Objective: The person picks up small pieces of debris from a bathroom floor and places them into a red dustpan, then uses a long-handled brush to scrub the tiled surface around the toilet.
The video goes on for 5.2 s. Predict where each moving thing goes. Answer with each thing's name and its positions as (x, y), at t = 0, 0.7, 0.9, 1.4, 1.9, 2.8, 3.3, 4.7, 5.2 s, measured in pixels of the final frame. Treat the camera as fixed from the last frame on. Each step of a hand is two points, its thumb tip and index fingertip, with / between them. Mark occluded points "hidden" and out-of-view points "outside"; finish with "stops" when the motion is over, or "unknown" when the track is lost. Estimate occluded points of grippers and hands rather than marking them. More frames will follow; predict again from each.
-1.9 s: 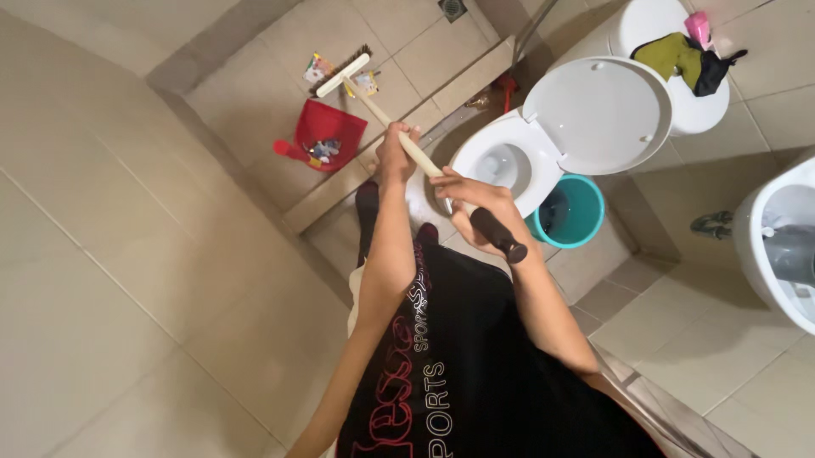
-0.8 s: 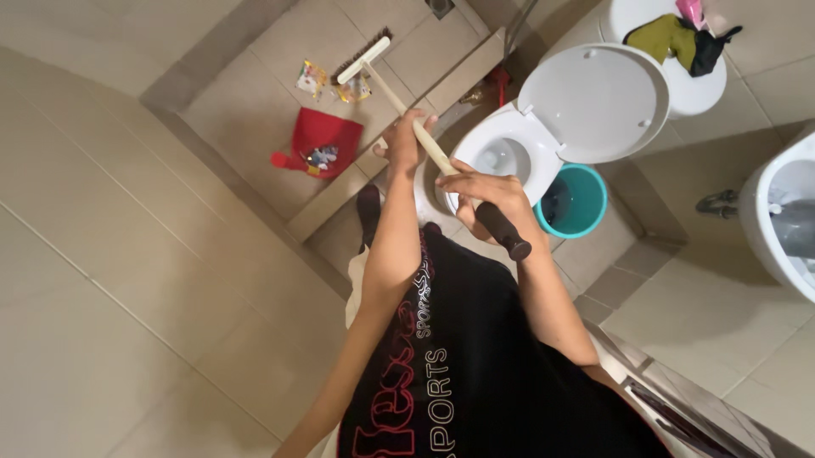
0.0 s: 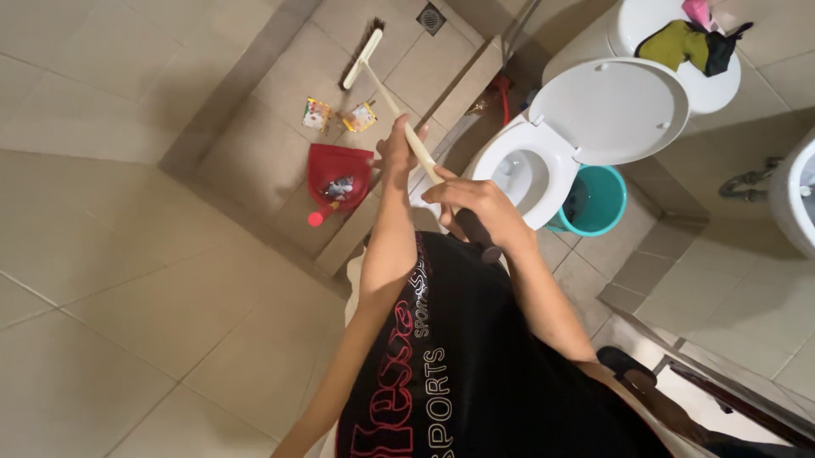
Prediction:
long-handled cream brush with dark grip: (416, 144) (414, 153) (410, 162) (423, 187) (433, 189) (423, 203) (421, 205) (397, 199) (408, 208)
left hand: (427, 124)/(409, 112) (422, 136)/(406, 129) (421, 134)/(404, 127) (422, 159)/(407, 155) (433, 158)/(418, 153) (426, 177)/(411, 172) (425, 176)/(409, 172) (408, 172)/(400, 175) (410, 177)/(403, 180)
right hand: (446, 220)/(427, 199) (448, 220)/(424, 200) (450, 229)/(425, 212) (477, 244)/(451, 243) (484, 260)/(462, 259) (471, 260)/(449, 261) (468, 258)/(450, 260) (422, 266)/(403, 253) (451, 278)/(422, 263)

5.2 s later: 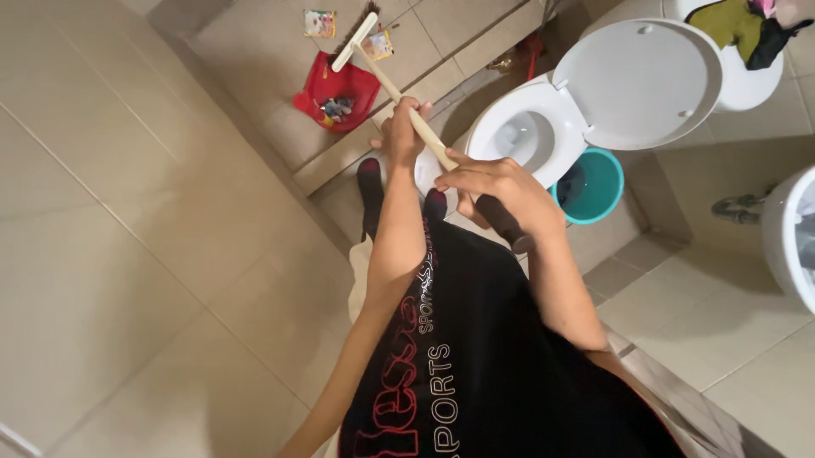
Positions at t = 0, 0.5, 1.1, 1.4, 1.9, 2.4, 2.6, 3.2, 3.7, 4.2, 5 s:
long-handled cream brush with dark grip: (425, 131) (457, 136) (472, 129) (459, 111) (434, 82) (435, 76) (438, 79) (431, 109) (445, 125) (462, 118) (468, 123)
left hand: (428, 103)/(418, 106) (457, 109)/(446, 114) (470, 99)/(460, 101) (462, 83)/(451, 84) (447, 64)/(436, 65) (452, 61)/(440, 66) (455, 65)/(441, 69) (441, 92)/(429, 98) (452, 102)/(437, 99) (470, 91)/(456, 87) (471, 92)/(458, 100)
right hand: (469, 212)/(441, 185) (517, 201)/(493, 194) (529, 194)/(508, 187) (507, 175)/(488, 163) (465, 159)/(443, 126) (458, 152)/(436, 119) (463, 149)/(441, 123) (477, 179)/(453, 157) (497, 186)/(476, 178) (503, 196)/(479, 178) (516, 181)/(499, 174)

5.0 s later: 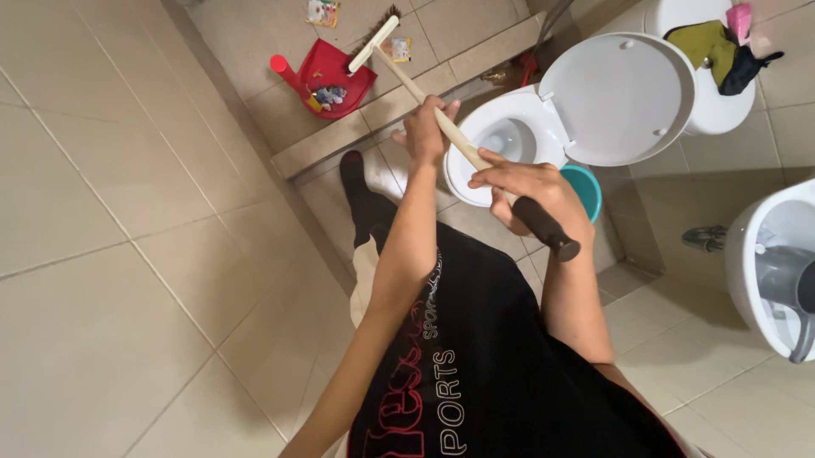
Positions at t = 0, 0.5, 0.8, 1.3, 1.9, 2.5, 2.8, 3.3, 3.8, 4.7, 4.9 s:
long-handled cream brush with dark grip: (452, 132) (440, 122) (438, 96) (439, 70) (434, 98) (446, 131) (446, 156) (454, 172) (438, 169) (449, 187) (452, 184)
red dustpan: (332, 81) (332, 81) (332, 81) (332, 81) (341, 102) (330, 123) (333, 120) (333, 120) (324, 130) (326, 133) (322, 138)
left hand: (456, 103)/(444, 110) (450, 97)/(435, 101) (456, 88)/(439, 90) (396, 96)/(382, 74) (338, 139)/(330, 130) (331, 142)/(319, 133) (333, 147)/(326, 139) (326, 144)/(318, 137) (315, 145)/(303, 125) (303, 140)/(300, 130) (303, 138)/(291, 133)
right hand: (498, 192)/(482, 183) (473, 205)/(456, 180) (467, 162)/(455, 143) (456, 124)/(458, 101) (440, 124)/(446, 109) (458, 161)/(455, 152) (461, 190)/(454, 177) (474, 198)/(465, 187) (446, 200)/(438, 190) (465, 214)/(456, 207) (463, 215)/(456, 207)

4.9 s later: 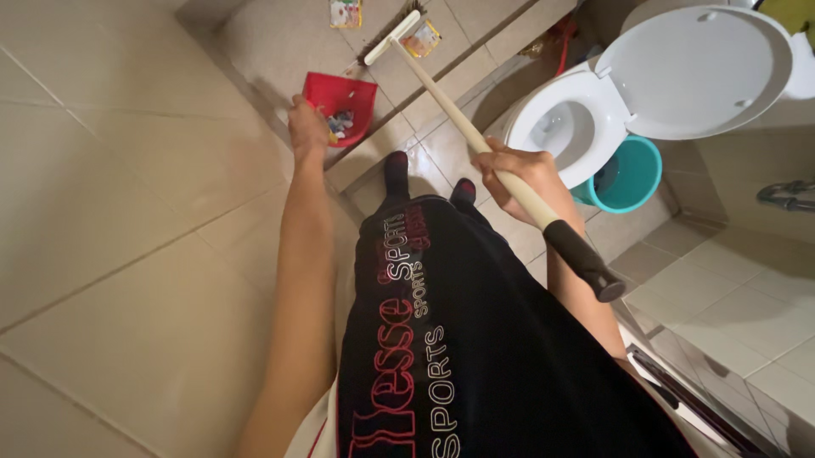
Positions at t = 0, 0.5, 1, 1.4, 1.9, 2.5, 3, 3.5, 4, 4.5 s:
long-handled cream brush with dark grip: (474, 137) (452, 149) (461, 140) (447, 151) (465, 141) (454, 141) (437, 151) (419, 158) (437, 156) (431, 146)
red dustpan: (339, 108) (335, 102) (338, 106) (324, 106) (324, 114) (311, 119) (310, 115) (304, 124) stops
left hand: (318, 108)/(305, 104) (328, 108)/(320, 99) (320, 112)/(314, 106) (310, 122)/(299, 110) (307, 124)/(292, 119) (304, 128)/(288, 126) (316, 124)/(303, 122) (321, 139)/(306, 138) (321, 134)/(306, 131) (311, 130)/(289, 115)
right hand: (488, 172)/(479, 163) (474, 207)/(461, 178) (476, 189)/(465, 172) (471, 208)/(455, 184) (480, 179)/(470, 164) (466, 173)/(461, 165) (469, 204)/(445, 184) (449, 206)/(425, 195) (452, 186)/(445, 178) (451, 180)/(439, 171)

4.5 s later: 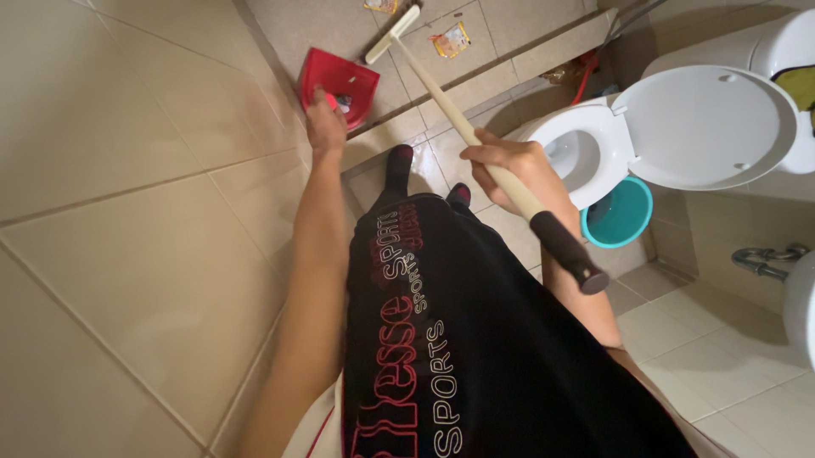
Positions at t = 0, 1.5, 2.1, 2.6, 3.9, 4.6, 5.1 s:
long-handled cream brush with dark grip: (466, 131) (481, 80) (475, 35) (469, 32) (489, 53) (419, 12) (417, 13)
red dustpan: (340, 89) (364, 66) (351, 46) stops
left hand: (336, 106)/(318, 87) (351, 107)/(340, 95) (380, 75)/(343, 39) (492, 43)/(461, 22) (506, 52)/(485, 42) (437, 7)/(423, 4) (434, 12)/(429, 11)
right hand: (478, 169)/(469, 156) (489, 111)/(489, 102) (476, 71)/(481, 58) (493, 94)/(505, 59) (538, 125)/(544, 139) (464, 114)/(482, 106) (445, 80)/(468, 95)

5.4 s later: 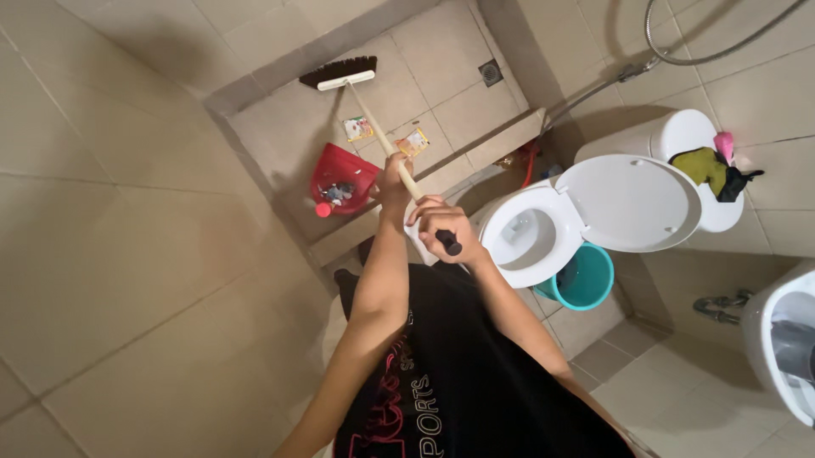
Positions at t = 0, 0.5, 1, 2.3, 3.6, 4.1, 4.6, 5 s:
long-handled cream brush with dark grip: (395, 159) (407, 176) (423, 196) (367, 179) (339, 199) (361, 193) (402, 200) (402, 203)
left hand: (409, 162)/(404, 157) (422, 180)/(411, 168) (439, 194)/(427, 188) (380, 162)/(373, 161) (376, 211)/(374, 190) (397, 211)/(397, 206) (428, 217)/(427, 212) (433, 220)/(425, 212)
right hand: (420, 234)/(436, 240) (441, 250)/(455, 257) (458, 272)/(473, 277) (401, 243)/(415, 249) (392, 257)/(405, 260) (388, 274)/(407, 274) (418, 278)/(436, 285) (432, 283)/(446, 292)

